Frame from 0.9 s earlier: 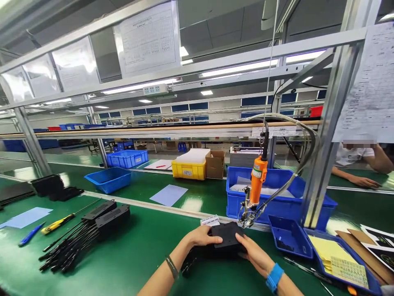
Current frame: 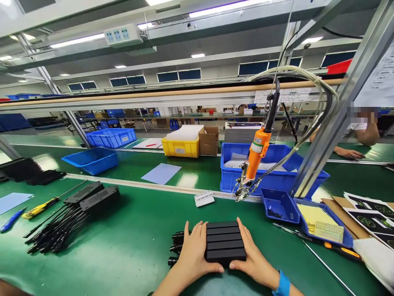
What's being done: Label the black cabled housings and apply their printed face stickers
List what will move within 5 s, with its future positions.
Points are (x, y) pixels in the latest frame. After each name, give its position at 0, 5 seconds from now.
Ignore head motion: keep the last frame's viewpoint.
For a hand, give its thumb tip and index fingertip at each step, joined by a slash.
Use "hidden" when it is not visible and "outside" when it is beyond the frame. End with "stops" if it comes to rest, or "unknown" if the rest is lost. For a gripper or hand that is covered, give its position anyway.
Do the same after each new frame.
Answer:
set of five black cabled housings: (224, 242) (230, 268)
long red-handled screwdriver: (336, 275) outside
left hand: (225, 280)/(212, 226) outside/(239, 238)
right hand: (230, 269)/(236, 220) outside/(315, 280)

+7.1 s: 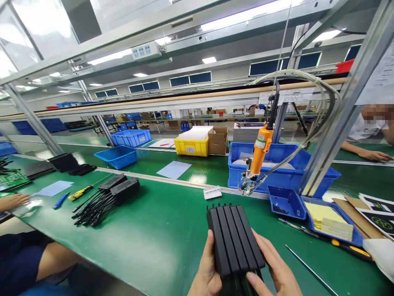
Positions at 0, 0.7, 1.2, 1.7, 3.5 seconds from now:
set of five black cabled housings: (234, 240) (239, 251) (235, 237) (233, 247) (235, 255)
left hand: (213, 232)/(248, 244) (219, 233)/(248, 240) (216, 231)/(247, 241) (209, 238)/(239, 245) (252, 289)/(228, 233)
right hand: (251, 266)/(249, 233) (256, 238)/(245, 225) (257, 264)/(251, 240) (259, 279)/(251, 252) unknown

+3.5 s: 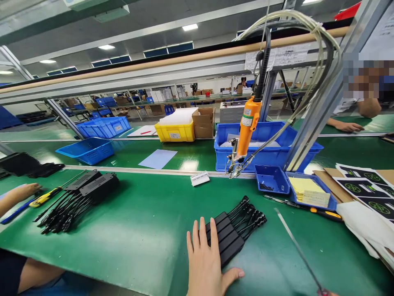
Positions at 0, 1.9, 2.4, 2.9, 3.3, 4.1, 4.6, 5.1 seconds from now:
set of five black cabled housings: (223, 238) (222, 233) (224, 234) (212, 244) (213, 238) (220, 233) (211, 233) (209, 234)
left hand: (240, 265)/(214, 219) (217, 259)/(217, 221) (222, 261)/(218, 219) (218, 285)/(187, 232) (217, 256)/(191, 223) (204, 228)/(203, 214) (207, 248)/(204, 201) (193, 262)/(200, 204)

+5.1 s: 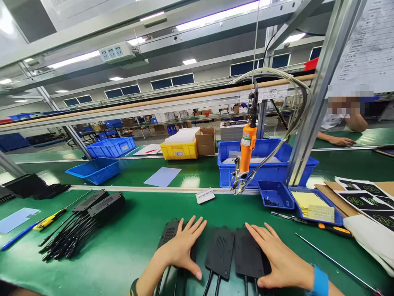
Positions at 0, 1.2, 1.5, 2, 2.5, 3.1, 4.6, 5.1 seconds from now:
set of five black cabled housings: (220, 251) (216, 251) (246, 256) (244, 258) stops
curled white label sheet: (205, 196) (205, 196) (205, 196) (205, 196) (207, 193) (258, 270) (239, 231) (227, 242)
small white label sticker: hidden hidden hidden hidden hidden hidden (272, 246) (280, 251)
left hand: (205, 286)/(208, 222) (182, 243)/(181, 218) (220, 285)/(213, 230) (218, 288)/(221, 231) (207, 198)/(204, 197) (249, 251)/(249, 260) (224, 227)/(231, 215) outside/(263, 259)
right hand: (258, 288)/(246, 225) (248, 281)/(245, 237) (289, 292)/(275, 238) (276, 285)/(268, 242) unknown

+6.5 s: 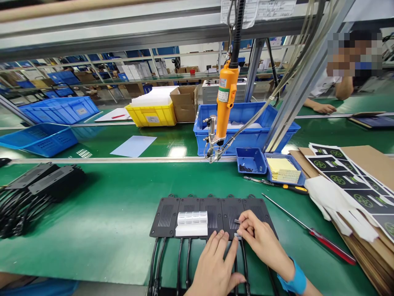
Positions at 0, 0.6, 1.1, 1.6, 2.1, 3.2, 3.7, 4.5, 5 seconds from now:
curled white label sheet: (191, 224) (191, 224) (191, 224) (191, 224) (191, 224) (191, 224) (193, 225) (195, 242) (197, 279)
small white label sticker: (237, 221) (237, 221) (261, 221) (266, 236) (265, 236) (264, 237) stops
left hand: (248, 282)/(237, 239) (248, 284)/(239, 240) (250, 278)/(240, 233) (261, 269)/(257, 235) (266, 285)/(259, 235) (252, 279)/(250, 249) (181, 239)/(187, 230) (196, 253)/(194, 232) (195, 270)/(197, 268)
right hand: (239, 227)/(239, 224) (240, 229)/(239, 223) (264, 220)/(263, 225) (265, 228)/(270, 239) (264, 228)/(268, 240) (265, 228)/(268, 230) (260, 225)/(261, 224) (206, 233)/(208, 234) (209, 264)/(217, 271)

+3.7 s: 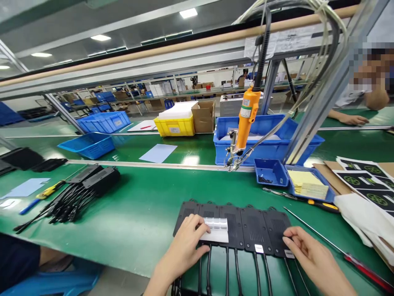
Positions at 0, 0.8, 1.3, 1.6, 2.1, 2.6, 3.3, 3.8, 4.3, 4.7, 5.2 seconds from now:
curled white label sheet: (214, 229) (220, 243) (223, 279) (221, 282) (226, 288) (222, 285) (234, 285) (235, 286) (235, 286) (211, 286) (211, 287)
small white label sticker: hidden hidden hidden hidden hidden hidden (231, 230) (231, 231) (230, 229) (229, 228) (208, 239)
left hand: (202, 242)/(208, 233) (221, 253)/(217, 234) (220, 271)/(220, 270) (218, 269)/(220, 270) (224, 274)/(226, 275) (220, 269)/(223, 266) (207, 270)/(225, 244) (213, 267)/(231, 247) (213, 264)/(228, 246) (195, 259)/(205, 243) (184, 276)/(203, 243)
right hand: (284, 238)/(285, 238) (229, 236)/(231, 238) (234, 265)/(241, 275) (239, 269)/(239, 271) (234, 268)/(234, 264) (232, 272)/(234, 280) (233, 234)/(234, 232) (233, 234)/(234, 233) (238, 240)/(229, 237) (234, 232)/(231, 233) (211, 232)/(212, 241)

